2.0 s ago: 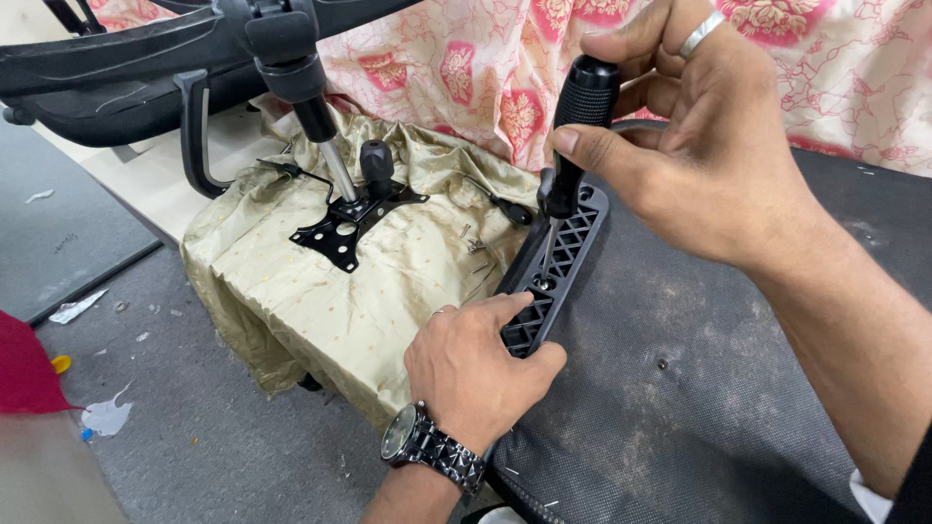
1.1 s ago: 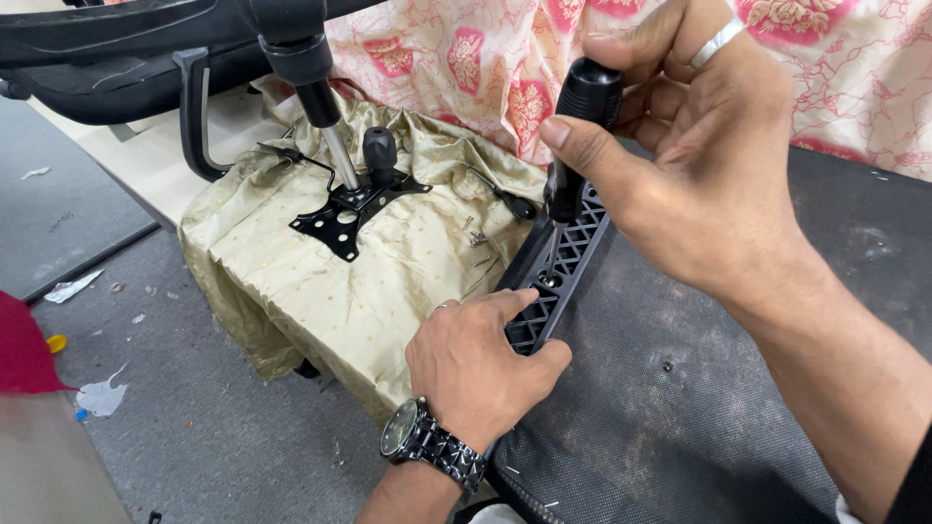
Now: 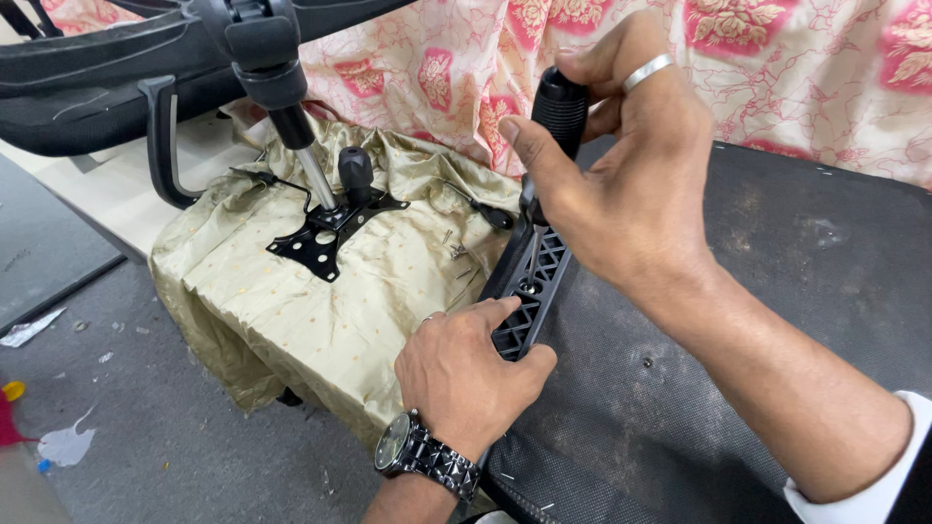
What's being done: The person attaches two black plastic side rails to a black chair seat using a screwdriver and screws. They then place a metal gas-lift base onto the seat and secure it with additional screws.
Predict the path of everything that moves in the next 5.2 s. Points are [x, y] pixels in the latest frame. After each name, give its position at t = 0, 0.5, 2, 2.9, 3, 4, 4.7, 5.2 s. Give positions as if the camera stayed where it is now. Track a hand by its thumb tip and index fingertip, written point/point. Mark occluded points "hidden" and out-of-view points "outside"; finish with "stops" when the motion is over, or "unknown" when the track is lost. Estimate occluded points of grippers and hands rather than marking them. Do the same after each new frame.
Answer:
black-handled screwdriver: [548, 164] [675, 136] [629, 259] [629, 254] [627, 255] [627, 252] [707, 326] [684, 323]
silver screw: hidden hidden hidden hidden hidden [539, 178] [593, 230] [600, 228]
left hand: [538, 353]/[513, 298] [535, 344]/[516, 291] [501, 274]/[498, 287] [474, 275]/[470, 272] [478, 274]/[471, 268] [541, 186]/[551, 173] [599, 247]/[579, 234] [596, 240]/[589, 228]
right hand: [514, 120]/[580, 80] [705, 6]/[750, 4] [586, 260]/[628, 238] [589, 252]/[629, 234] [589, 252]/[629, 236] [589, 251]/[629, 232] [638, 211]/[633, 240] [597, 240]/[596, 230]

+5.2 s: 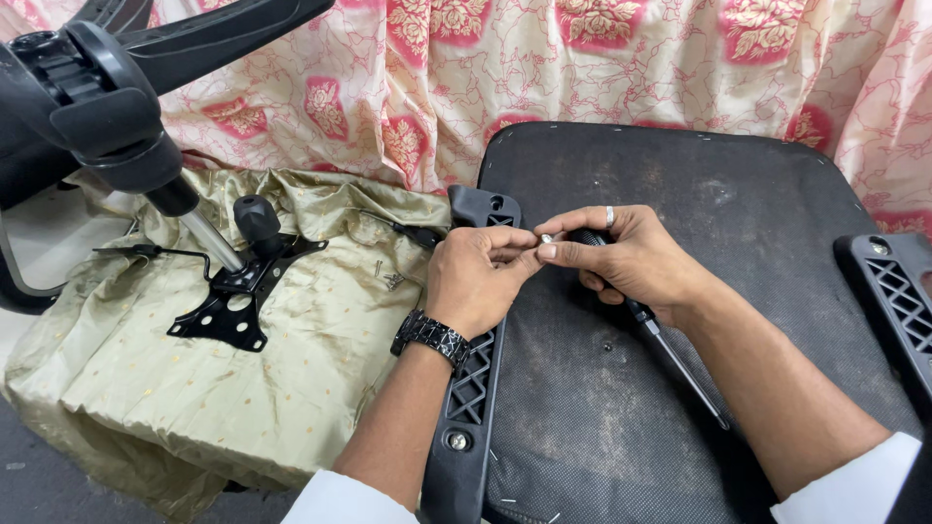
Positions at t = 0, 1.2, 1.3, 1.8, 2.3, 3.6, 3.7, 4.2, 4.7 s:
black-handled screwdriver: [642, 316] [611, 267] [612, 268] [610, 270] [609, 267] [616, 271] [615, 271] [598, 261] [577, 239]
silver screw: [545, 240] [528, 219] [529, 223] [528, 225] [526, 224] [532, 225] [532, 225] [520, 212] [492, 202]
left hand: [544, 252]/[533, 240] [488, 248]/[487, 232] [488, 249]/[487, 234] [447, 209]/[456, 203] [437, 206]/[471, 212] [513, 259]/[501, 255] [513, 259]/[503, 256] [513, 255]/[505, 254] [513, 253]/[496, 258]
right hand: [547, 253]/[541, 242] [536, 224]/[534, 219] [537, 227]/[534, 221] [537, 229]/[534, 223] [534, 227]/[532, 221] [539, 227]/[538, 222] [538, 226]/[539, 221] [522, 214]/[524, 209] [494, 199]/[501, 201]

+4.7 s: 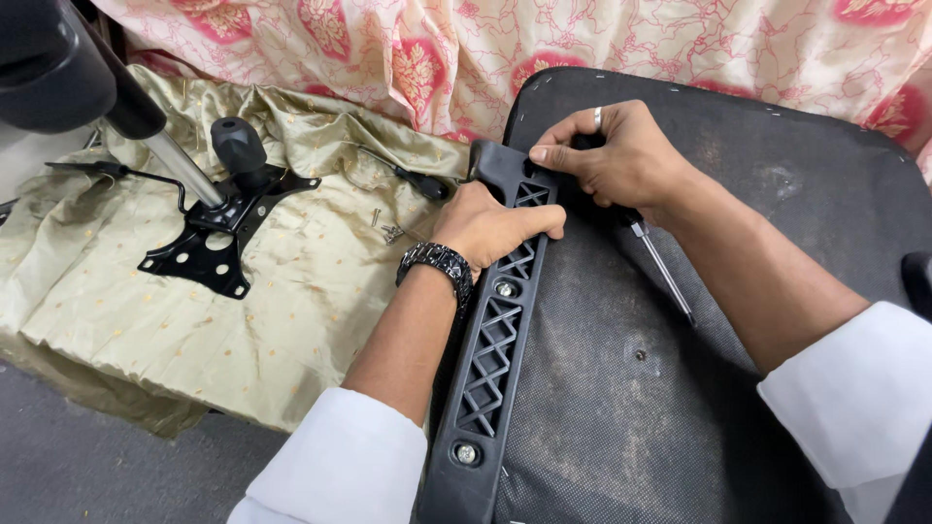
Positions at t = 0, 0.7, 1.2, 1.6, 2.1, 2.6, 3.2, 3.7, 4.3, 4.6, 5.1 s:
black-handled screwdriver: [632, 220] [659, 225] [669, 212] [654, 181] [640, 174] [644, 187] [580, 125] [585, 154] [575, 153] [569, 152] [561, 151]
silver screw: [532, 160] [555, 153] [552, 145] [541, 163] [535, 165] [539, 169] [533, 177] [536, 174] hidden hidden hidden
right hand: [536, 157]/[542, 160] [569, 171]/[575, 151] [568, 155]/[577, 154] [541, 152]/[555, 163] [538, 166]/[555, 160] [534, 165]/[548, 149] [533, 168]/[541, 148] [541, 170]/[547, 148] [530, 162]/[551, 152] [523, 155]/[556, 159] [528, 159]/[556, 139]

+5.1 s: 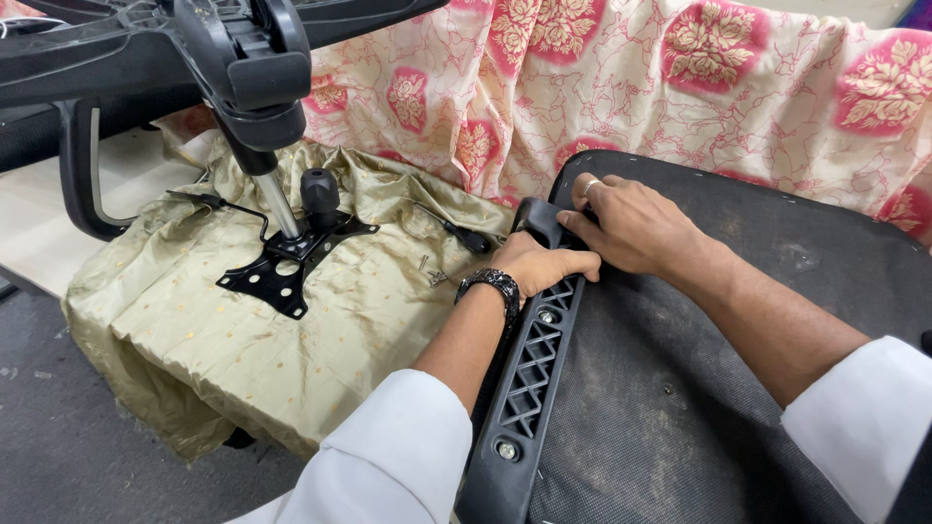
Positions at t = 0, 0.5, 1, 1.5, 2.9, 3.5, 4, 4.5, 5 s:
black-handled screwdriver: [588, 213] [600, 216] [593, 213] [588, 210] [660, 255] [594, 211] stops
left hand: [593, 275]/[567, 275] [594, 275]/[564, 275] [593, 277]/[562, 271] [593, 273]/[571, 267] [597, 274]/[575, 264] [597, 273]/[576, 266] [595, 272]/[582, 257] [596, 273]/[576, 263] [598, 275]/[576, 263]
right hand: [561, 217]/[585, 204] [574, 226]/[579, 212] [556, 217]/[589, 212] [553, 217]/[583, 218] [578, 226]/[587, 212] [567, 222]/[585, 214] [562, 230]/[598, 217] [561, 219]/[579, 216] [566, 222]/[577, 214]

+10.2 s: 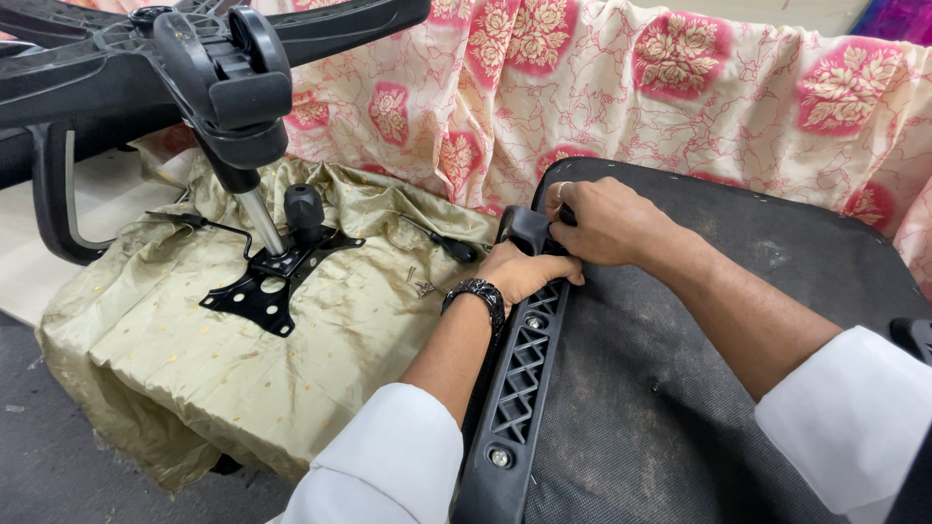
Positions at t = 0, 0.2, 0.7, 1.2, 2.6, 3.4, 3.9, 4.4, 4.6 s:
black-handled screwdriver: [568, 215] [574, 214] [570, 214] [639, 270] [624, 231] [628, 199] [653, 124] [637, 131] [638, 132]
right hand: [558, 229]/[558, 215] [554, 229]/[562, 218] [543, 224]/[563, 217] [583, 219]/[579, 201] [622, 191]/[637, 179] [642, 169]/[651, 162] [650, 108]/[766, 30] [636, 122]/[736, 39] [634, 119]/[737, 39]

